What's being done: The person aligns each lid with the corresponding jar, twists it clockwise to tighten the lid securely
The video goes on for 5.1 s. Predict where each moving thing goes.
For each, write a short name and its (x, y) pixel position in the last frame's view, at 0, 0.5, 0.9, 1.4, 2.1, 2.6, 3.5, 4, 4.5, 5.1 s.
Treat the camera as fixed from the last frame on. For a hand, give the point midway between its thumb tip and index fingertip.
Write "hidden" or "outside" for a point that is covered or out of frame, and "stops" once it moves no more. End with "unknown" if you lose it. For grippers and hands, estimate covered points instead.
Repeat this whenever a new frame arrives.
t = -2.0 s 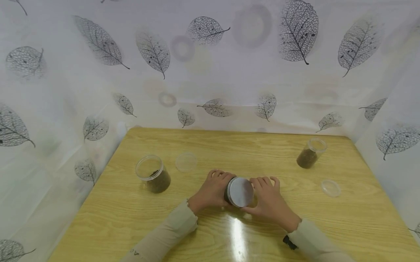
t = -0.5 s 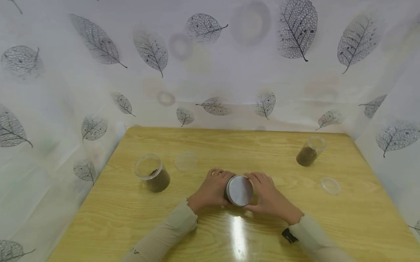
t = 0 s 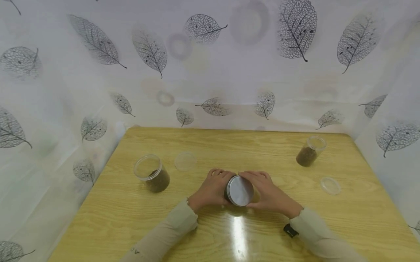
short jar with dark contents: (231, 191) (231, 191) (231, 190) (231, 191) (231, 190) (231, 190) (232, 190) (235, 180) (241, 157) (244, 153)
silver metal lid: (240, 191) (241, 189) (240, 189) (240, 190) (240, 189) (240, 188) (241, 189) (241, 176) (243, 150) (245, 146)
left hand: (235, 192) (235, 191) (235, 190) (234, 190) (235, 190) (235, 190) (236, 190) (237, 180) (241, 157) (243, 152)
right hand: (242, 192) (243, 192) (243, 191) (243, 191) (243, 192) (243, 191) (243, 192) (246, 179) (247, 155) (249, 150)

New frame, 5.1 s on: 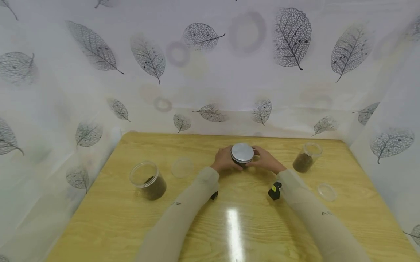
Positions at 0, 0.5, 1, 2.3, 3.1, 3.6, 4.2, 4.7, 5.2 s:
large clear plastic lid: (182, 167) (182, 167) (182, 167) (182, 167) (185, 168) (187, 169) (186, 170) (189, 170) (191, 173)
left hand: (240, 158) (235, 157) (222, 162) (141, 176) unknown
right hand: (247, 156) (250, 159) (260, 161) (191, 173) (192, 178) (185, 175) (183, 173) (187, 172) (186, 174)

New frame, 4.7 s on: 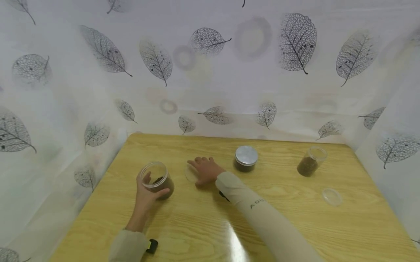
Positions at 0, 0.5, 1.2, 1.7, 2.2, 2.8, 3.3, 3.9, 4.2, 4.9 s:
large clear jar with dark contents: (157, 181) (159, 181) (174, 177) (197, 186) (211, 193) (218, 196) (226, 197) stops
large clear plastic lid: (194, 172) (195, 174) (212, 179) (231, 189) (242, 190) (238, 191) (239, 192) (236, 195) stops
left hand: (155, 179) (157, 180) (175, 178) (196, 187) (209, 195) (216, 197) (223, 198) stops
right hand: (191, 173) (190, 176) (207, 179) (226, 187) (235, 189) (233, 191) (233, 193) (232, 197) (232, 198) (230, 200)

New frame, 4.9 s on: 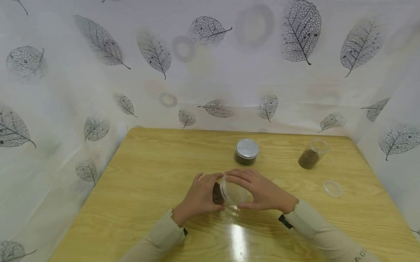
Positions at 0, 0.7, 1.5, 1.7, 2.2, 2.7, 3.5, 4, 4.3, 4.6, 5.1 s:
right hand: (231, 193) (231, 188) (235, 187) (235, 188) (234, 190) (233, 189) (234, 190) (235, 189) (237, 190) (240, 188) (235, 190)

